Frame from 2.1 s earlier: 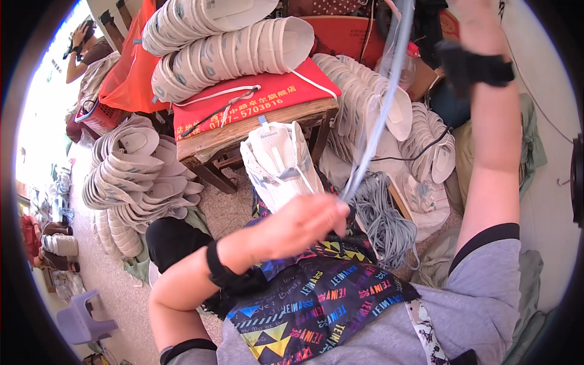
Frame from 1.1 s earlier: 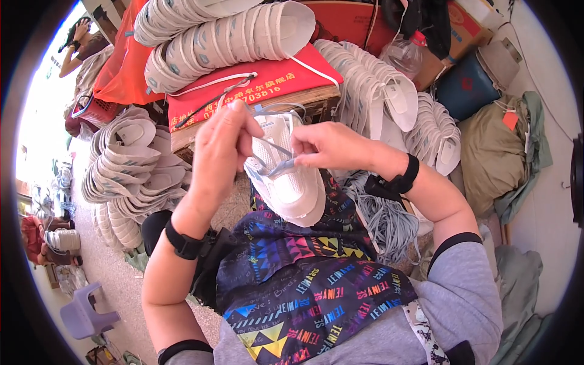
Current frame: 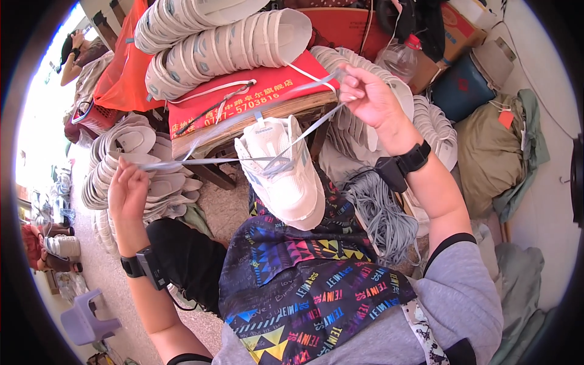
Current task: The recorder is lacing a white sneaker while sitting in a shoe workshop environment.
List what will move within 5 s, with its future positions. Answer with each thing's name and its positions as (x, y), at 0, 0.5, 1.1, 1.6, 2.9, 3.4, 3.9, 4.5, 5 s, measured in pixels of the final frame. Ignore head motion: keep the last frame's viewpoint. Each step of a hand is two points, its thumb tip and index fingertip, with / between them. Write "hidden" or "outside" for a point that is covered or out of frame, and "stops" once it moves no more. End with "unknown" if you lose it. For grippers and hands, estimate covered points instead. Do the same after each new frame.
white sneaker upper: (281, 173) (281, 173) (281, 173) (283, 172) (284, 173) (284, 173) (283, 173) (277, 184) (277, 147)
light blue shoelace: (276, 162) (275, 166) (275, 167) (280, 167) (279, 168) (279, 168) (278, 170) (253, 175) (339, 99)
left hand: (118, 163)/(122, 157) (89, 228)/(87, 227) (208, 160)/(215, 159) (259, 173)/(258, 183) (252, 171)/(247, 158) (258, 171)/(249, 169) (260, 162)/(254, 165) (253, 124)/(259, 123) (317, 153)/(327, 185)
right hand: (350, 68)/(341, 65) (448, 87)/(446, 81) (334, 128)/(329, 125) (302, 157)/(305, 156) (306, 156)/(291, 136) (292, 158)/(299, 152) (290, 153)/(297, 149) (263, 154)/(264, 164) unknown

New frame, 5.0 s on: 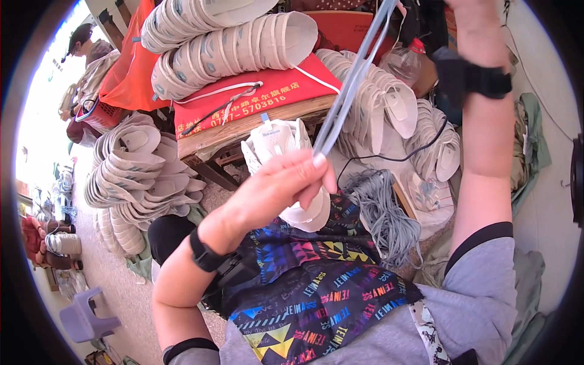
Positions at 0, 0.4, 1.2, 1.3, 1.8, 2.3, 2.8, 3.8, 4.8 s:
white sneaker upper: (281, 151) (286, 177) (284, 187) (282, 177) stops
light blue shoelace: (342, 105) (279, 159) (264, 151) (250, 131) (272, 163) (273, 168) (280, 161) (287, 163) (284, 166)
left hand: (321, 157)/(330, 188) (248, 100)/(274, 116) (237, 102)/(268, 102) (202, 101)/(225, 95) (243, 171)/(240, 169) (261, 184)/(253, 183) (183, 153)/(193, 168) (271, 176)/(265, 171) (256, 175)/(249, 170)

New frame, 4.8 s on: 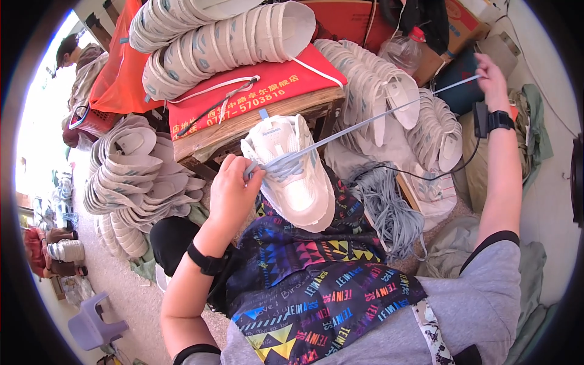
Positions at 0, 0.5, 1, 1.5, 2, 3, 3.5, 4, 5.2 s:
left hand: (257, 173)/(250, 168) (125, 195)/(127, 192) (118, 189)/(123, 184) (250, 167)/(257, 172) (253, 174)/(255, 182) (261, 172)/(252, 170) (263, 160)/(253, 166) (255, 160)/(262, 167) (259, 164)/(256, 160)
right hand: (479, 55)/(475, 49) (385, 88)/(379, 84) (309, 148)/(310, 149) (307, 147)/(314, 146) (308, 152)/(305, 148) (304, 151)/(304, 143) (293, 151)/(299, 146) (292, 137)/(288, 134) (248, 123)/(246, 115)

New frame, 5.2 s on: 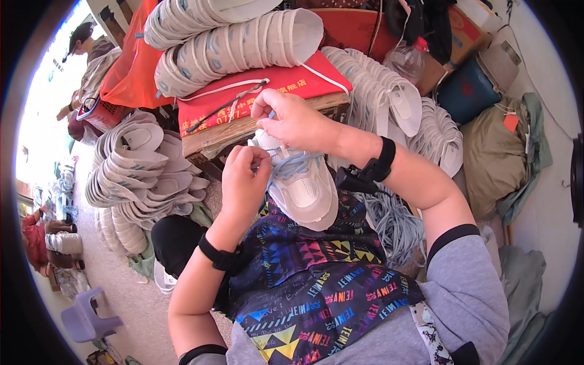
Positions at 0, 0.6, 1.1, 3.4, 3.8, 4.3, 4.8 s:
left hand: (267, 162)/(264, 158) (277, 157)/(275, 152) (274, 158)/(272, 154) (264, 183)/(260, 181) (263, 169)/(261, 166) (266, 156)/(262, 149) (190, 156)/(186, 154)
right hand: (259, 121)/(257, 114) (300, 153)/(302, 150) (296, 153)/(299, 149) (309, 138)/(313, 132) (395, 81)/(399, 80) (300, 164)/(303, 156) (318, 148)/(319, 141)

